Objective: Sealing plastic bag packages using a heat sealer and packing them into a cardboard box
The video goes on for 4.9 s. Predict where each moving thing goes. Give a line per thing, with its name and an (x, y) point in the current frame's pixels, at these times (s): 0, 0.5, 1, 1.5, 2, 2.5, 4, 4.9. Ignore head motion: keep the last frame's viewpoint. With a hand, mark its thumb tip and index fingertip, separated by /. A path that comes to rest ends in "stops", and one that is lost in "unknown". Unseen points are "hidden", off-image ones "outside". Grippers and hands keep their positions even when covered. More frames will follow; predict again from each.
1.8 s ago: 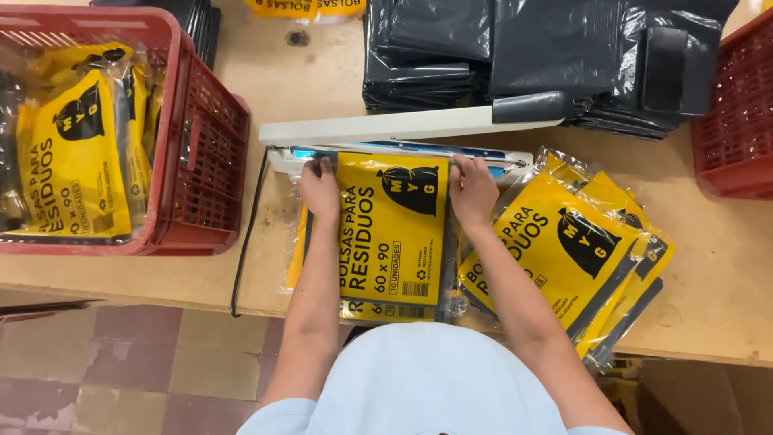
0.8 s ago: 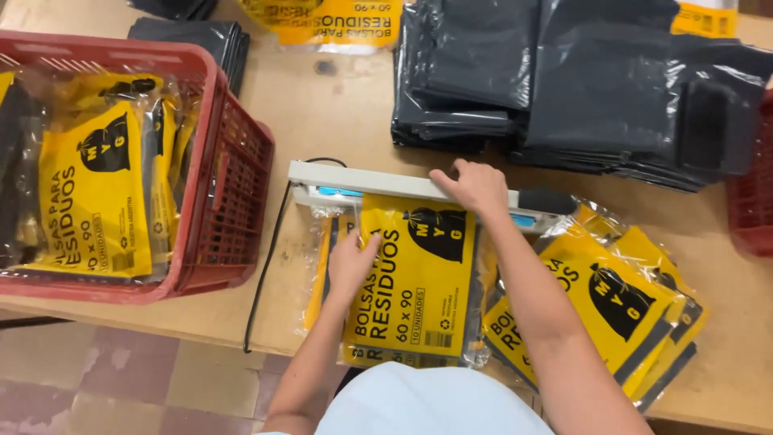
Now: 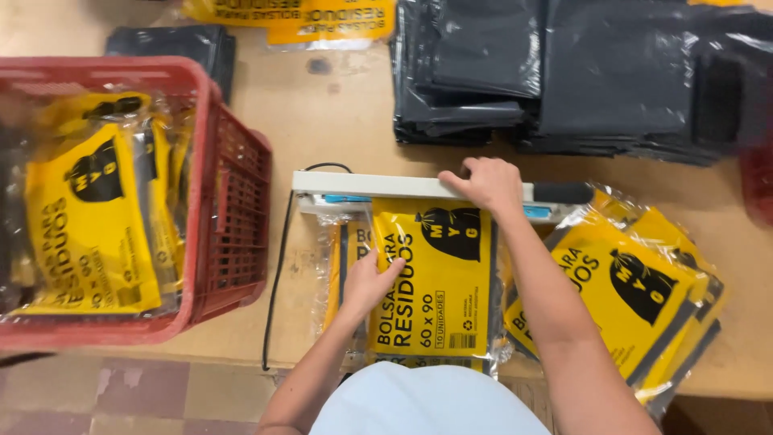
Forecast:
white heat sealer arm with black grip: (440, 188) (439, 189) (455, 180) (471, 180) (471, 180) (471, 180) (443, 177) (439, 185)
yellow 60x90 trash bag package: (431, 278) (431, 277) (432, 270) (439, 296) (596, 298) (623, 256) stops
yellow 60x90 trash bag package: hidden hidden hidden hidden (446, 316) (430, 293) (424, 273) (422, 255)
left hand: (409, 261)/(393, 264) (407, 261)/(397, 265) (407, 262)/(394, 254) (410, 294)/(421, 300) (420, 304)/(403, 291) (371, 235)/(362, 236) (354, 206)/(358, 202) (391, 243)/(389, 241)
right hand: (441, 173)/(466, 181) (442, 176)/(468, 184) (458, 169)/(469, 162) (488, 271)/(474, 233) (682, 260)/(706, 283) (496, 233)/(507, 220) (422, 156)/(447, 163) (422, 168)/(444, 180)

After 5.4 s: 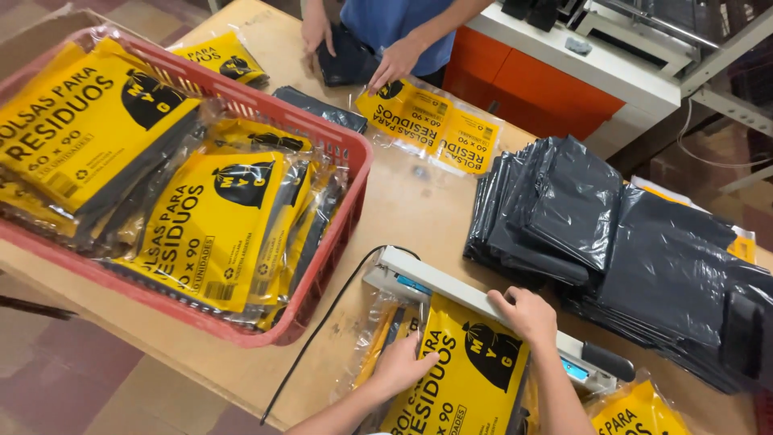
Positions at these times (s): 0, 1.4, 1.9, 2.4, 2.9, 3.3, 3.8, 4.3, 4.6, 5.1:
white heat sealer arm with black grip: (498, 308) (531, 316) stops
yellow 60x90 trash bag package: (640, 418) (640, 418) (640, 418) (640, 418) hidden hidden hidden hidden hidden outside
yellow 60x90 trash bag package: (465, 372) outside outside outside outside outside outside outside outside outside
left hand: (436, 355)/(431, 356) (412, 391)/(421, 382) outside outside outside outside outside outside outside outside
right hand: (492, 291)/(503, 307) (492, 400)/(493, 401) outside outside outside outside outside outside outside outside

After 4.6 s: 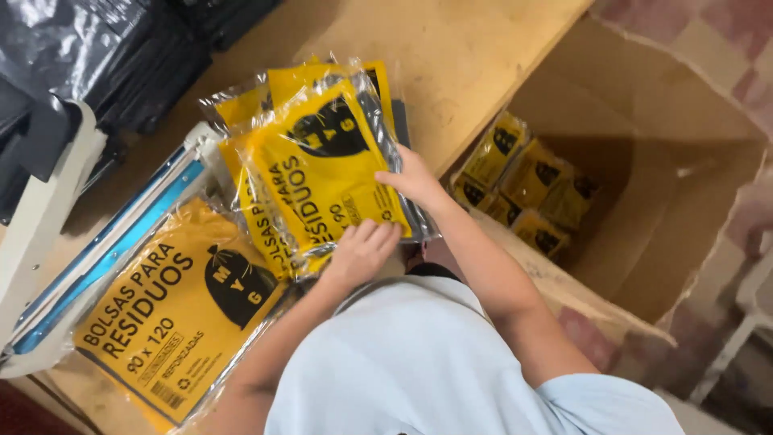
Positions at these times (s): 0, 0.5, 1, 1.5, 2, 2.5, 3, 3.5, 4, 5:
yellow 60x90 trash bag package: hidden (308, 188) (317, 181) (322, 182) (348, 156) (446, 39) (447, 48) stops
yellow 60x90 trash bag package: (329, 169) (445, 63) (457, 54) (457, 54) (457, 54) hidden hidden hidden hidden hidden
small bunch of yellow trash bag packages: hidden hidden hidden hidden hidden (336, 143) (337, 145) (323, 159) (321, 151) (327, 145)
left hand: (392, 239)/(399, 229) (370, 261)/(364, 219) (375, 224)/(373, 218) (371, 244)/(374, 230) (392, 217)/(400, 211) (458, 114)/(467, 103) (313, 185)/(280, 187) (287, 205)/(283, 207) (294, 184)/(278, 184) (299, 173)/(273, 175)
right hand: (363, 182)/(379, 150) (464, 73)/(476, 55) (390, 157)/(394, 143) (330, 114)/(341, 102) (394, 77)/(398, 77) outside (406, 160)/(405, 135) (374, 158)/(383, 125) (381, 136)/(378, 128) (359, 141)/(379, 121)

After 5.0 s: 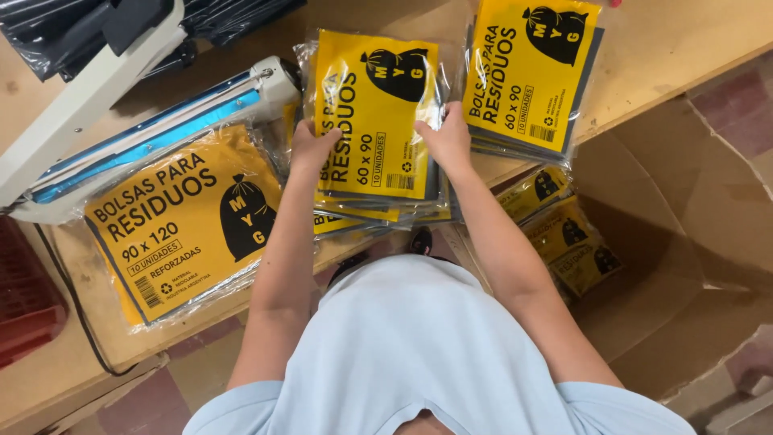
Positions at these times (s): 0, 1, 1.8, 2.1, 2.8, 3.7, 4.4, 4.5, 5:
small bunch of yellow trash bag packages: (379, 117) (336, 153) (341, 166) (400, 93) (525, 50) (532, 66) stops
stack of yellow trash bag packages: hidden hidden hidden (363, 188) (375, 146) stops
left hand: (342, 132)/(317, 125) (313, 152)/(300, 158) (320, 176)/(308, 181) (394, 125)/(367, 104) (402, 150)/(378, 132) (403, 77)/(393, 72) (344, 158)/(330, 150) (346, 161)/(329, 150) (336, 153)/(311, 154)
right hand: (411, 125)/(438, 113) (349, 164)/(374, 153) (366, 172)/(394, 140) (445, 110)/(467, 74) (567, 53)/(595, 30) (422, 174)/(453, 154) (408, 145)/(444, 146) (411, 150)/(441, 147) (418, 163)/(444, 149)

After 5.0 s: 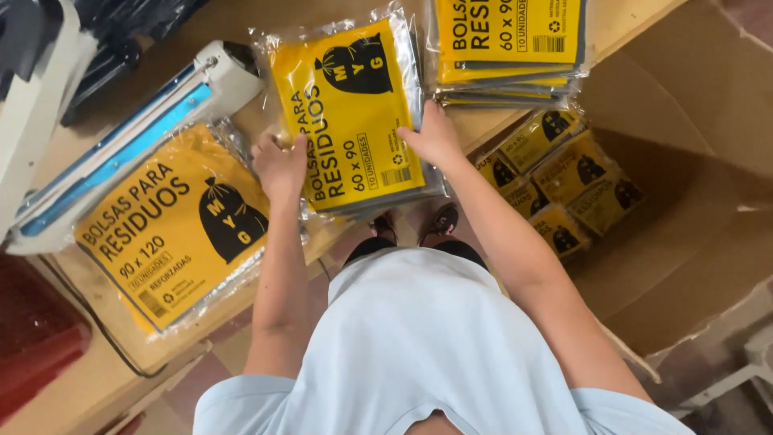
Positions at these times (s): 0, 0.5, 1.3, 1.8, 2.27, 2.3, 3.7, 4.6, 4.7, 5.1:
stack of yellow trash bag packages: (348, 117) (342, 129) (355, 157) (420, 5) outside outside (633, 219) (550, 171) (531, 172) (531, 172)
left hand: (306, 136)/(281, 142) (322, 152)/(308, 164) (362, 165)/(314, 183) (400, 27)/(369, 49) outside outside (620, 212)/(603, 203) (521, 188)/(514, 159) (520, 194)/(513, 176) (545, 280)/(540, 271)
right hand: (395, 132)/(423, 110) (385, 126)/(400, 101) (387, 163)/(392, 146) (478, 43)/(490, 20) outside outside (678, 244)/(661, 243) (534, 255)/(541, 242) (532, 261)/(536, 251) (551, 274)/(553, 264)

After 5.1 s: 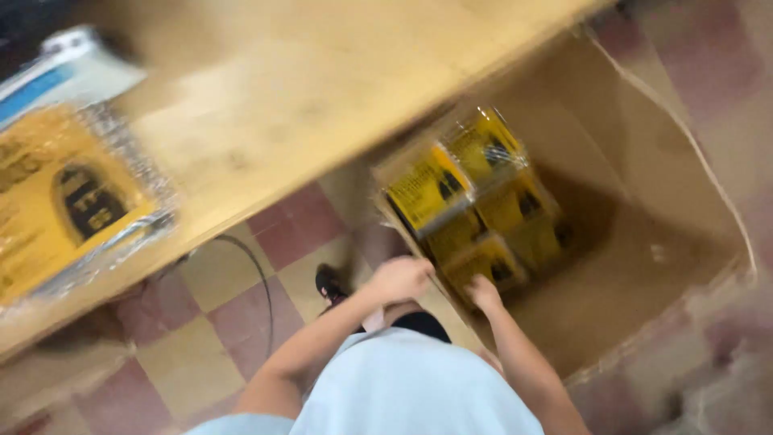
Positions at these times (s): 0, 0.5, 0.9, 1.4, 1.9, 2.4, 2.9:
left hand: (429, 283)/(429, 275) (259, 316)/(259, 314) (128, 352)/(130, 340) outside outside outside outside
right hand: (466, 287)/(473, 279) (349, 240)/(354, 237) (164, 291)/(161, 288) (45, 262)/(50, 264) (54, 252)/(58, 255) outside outside

